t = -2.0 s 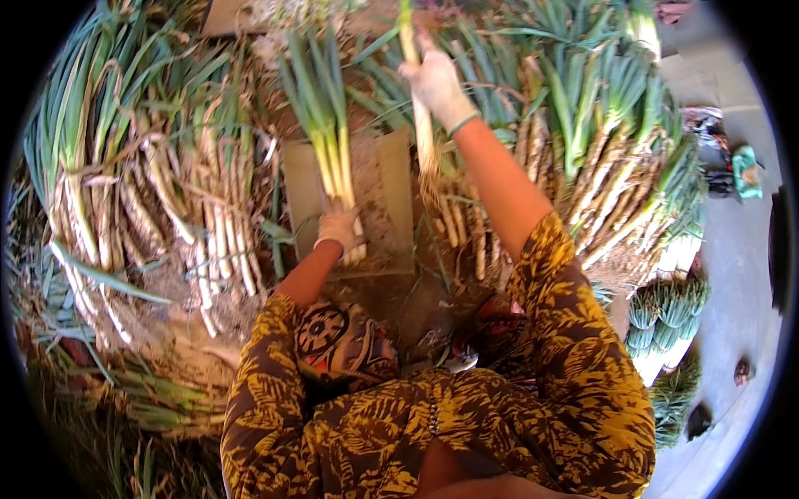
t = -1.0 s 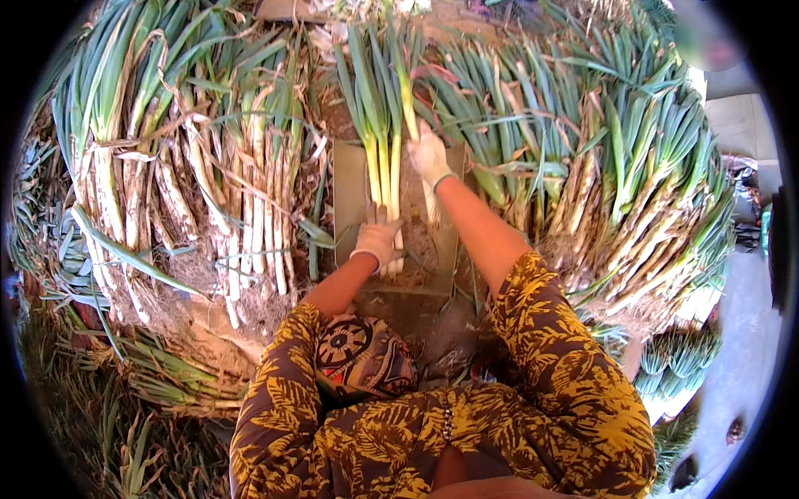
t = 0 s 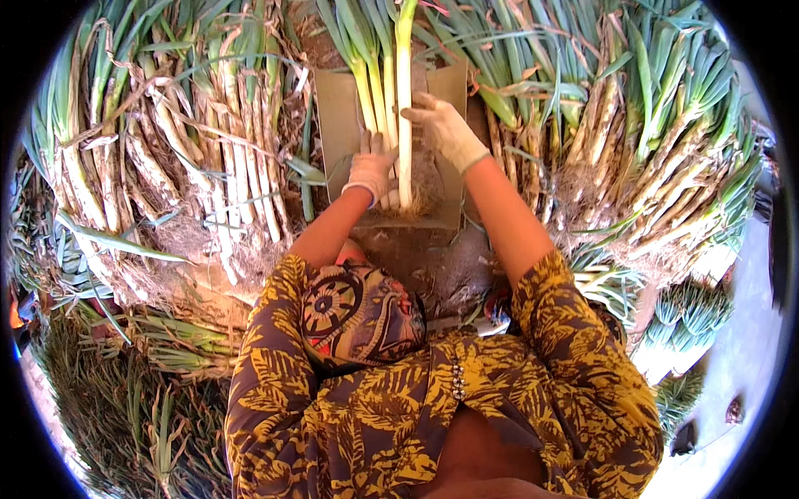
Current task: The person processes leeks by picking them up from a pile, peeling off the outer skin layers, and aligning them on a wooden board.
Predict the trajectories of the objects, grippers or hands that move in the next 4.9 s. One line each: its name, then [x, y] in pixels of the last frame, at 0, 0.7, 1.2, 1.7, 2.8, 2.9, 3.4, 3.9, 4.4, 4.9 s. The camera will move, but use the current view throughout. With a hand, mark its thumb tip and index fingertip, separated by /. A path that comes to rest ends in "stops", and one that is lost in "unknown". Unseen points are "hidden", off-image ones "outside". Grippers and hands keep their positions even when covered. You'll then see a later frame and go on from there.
long leek with a curved white stalk: [404, 94] [449, 60] [578, 208] [533, 166] [553, 224] [554, 206] [476, 130] [468, 107] [511, 109] [510, 123]
red tie string: [432, 7] [432, 7] [691, 98] hidden hidden hidden hidden hidden hidden hidden
long green outer leek leaf: hidden hidden [737, 291] [748, 202] [662, 179] [656, 182] [482, 222] [484, 299] [489, 291] [489, 291]
left hand: [395, 182]/[397, 148] outside [715, 162]/[692, 149] outside/[635, 51] [675, 109]/[649, 136] [664, 83]/[643, 114] outside outside unknown
right hand: [406, 111]/[406, 101] [458, 141]/[483, 104] unknown

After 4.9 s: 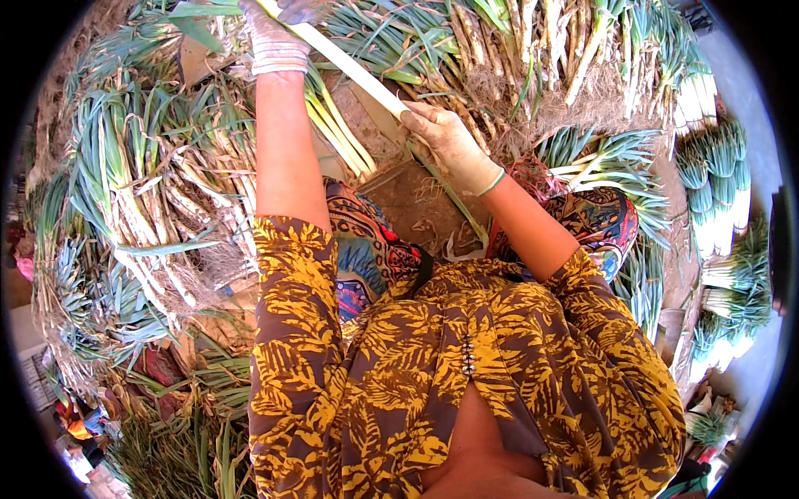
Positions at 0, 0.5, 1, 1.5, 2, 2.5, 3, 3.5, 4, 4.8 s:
long leek with a curved white stalk: [330, 51] [340, 49] [329, 60] [325, 64] [358, 57] [359, 52] [361, 42] [364, 49] [380, 58] [270, 91]
left hand: [238, 0]/outside outside [221, 15]/outside [216, 25]/outside outside outside outside outside outside [246, 21]/[263, 16]
right hand: [403, 111]/[397, 108] [410, 98]/[404, 100] [455, 108]/[448, 113] [470, 179]/[464, 165] [436, 130]/[433, 115] [416, 126]/[413, 120] [431, 114]/[429, 115] [429, 118]/[438, 119] [425, 115]/[420, 106] [542, 166]/[557, 163]

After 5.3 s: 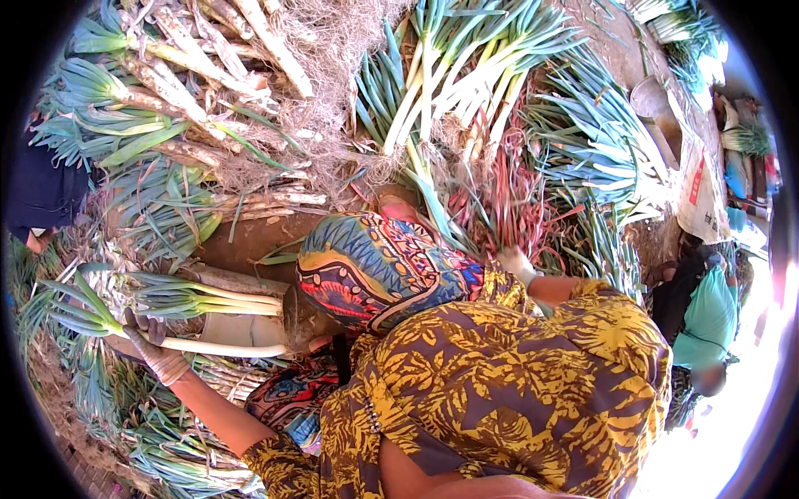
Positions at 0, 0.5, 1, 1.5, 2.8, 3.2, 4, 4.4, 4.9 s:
long leek with a curved white stalk: [187, 346] [191, 347] [198, 370] [195, 357] [216, 320] stops
slender peeled leek: hidden hidden hidden [510, 92] [165, 267] [210, 258] [200, 263] [203, 287] [224, 270]
peeled leek with long roots: hidden hidden hidden [520, 89] [158, 258] [204, 251] [191, 254] [191, 265] [224, 260]
left hand: [126, 326]/[129, 308] [130, 324]/[133, 308] [140, 338]/[143, 321] [135, 330]/[136, 311] [185, 305]/[193, 297] [236, 293]/[228, 281] [264, 294]/[249, 276] stops
right hand: [504, 268]/[497, 260] [460, 178]/[449, 166] [468, 89]/[481, 94] [503, 102]/[496, 96] [202, 263]/[172, 251] [241, 264]/[220, 244] [230, 271]/[208, 250] [211, 275]/[189, 258] [256, 277]/[237, 261]

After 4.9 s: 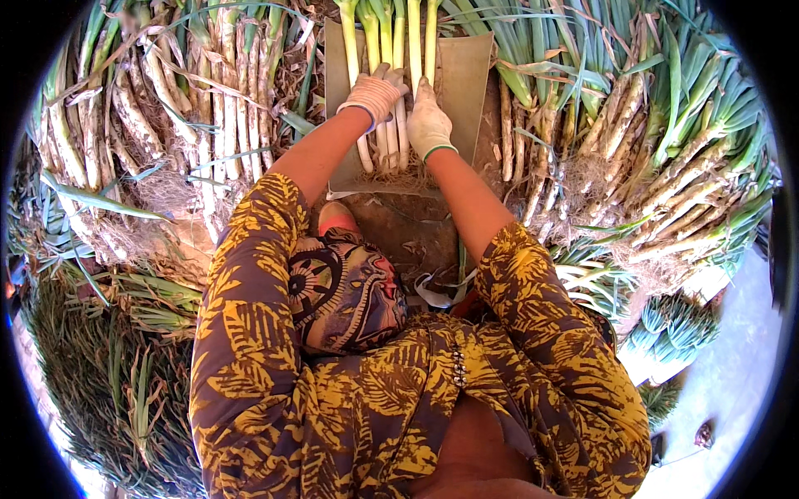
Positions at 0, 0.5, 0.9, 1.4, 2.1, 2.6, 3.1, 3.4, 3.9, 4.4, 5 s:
peeled leek with long roots: [429, 62] [430, 70] [428, 66] [429, 65] [432, 72] [522, 54] [428, 64] outside outside [447, 40] [458, 39]
left hand: [383, 115]/[402, 88] [384, 115]/[405, 86] [400, 103]/[409, 72] [400, 107]/[416, 80] [398, 108]/[412, 78] [400, 116]/[420, 87] [400, 116]/[413, 90] [399, 113]/[422, 87] stops
right hand: [413, 111]/[427, 80] [413, 121]/[424, 99] [409, 128]/[422, 107] [425, 93]/[435, 88] [424, 82]/[444, 73] [525, 62]/[513, 53] [428, 97]/[440, 59] [480, 11]/outside [450, 35]/[466, 23] [445, 67]/[454, 54] [461, 62]/[449, 60]

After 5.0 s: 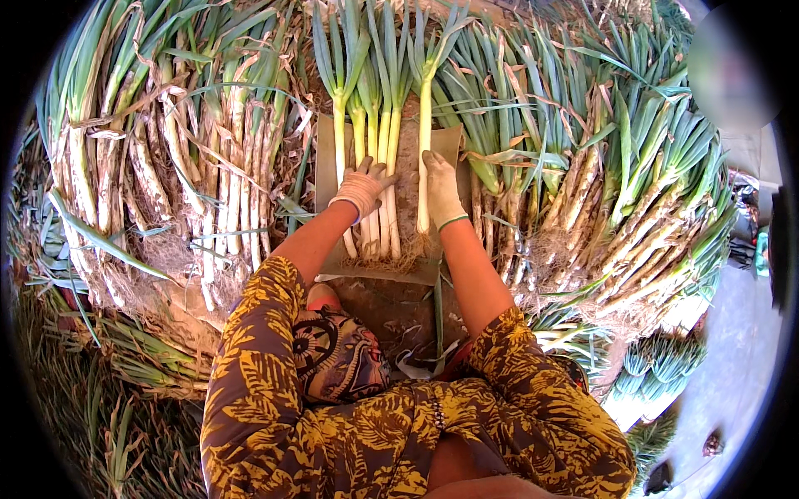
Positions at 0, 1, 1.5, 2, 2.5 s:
peeled leek with long roots: [426, 131] [402, 157] stops
left hand: [378, 203]/[395, 175] [377, 196]/[397, 170] [369, 190]/[398, 172] [371, 185]/[394, 165] [351, 165]/[335, 143]
right hand: [428, 153]/[418, 151] [402, 213]/[409, 193] [352, 234]/[358, 233] [510, 297]/[514, 297] [399, 221]/[404, 209]

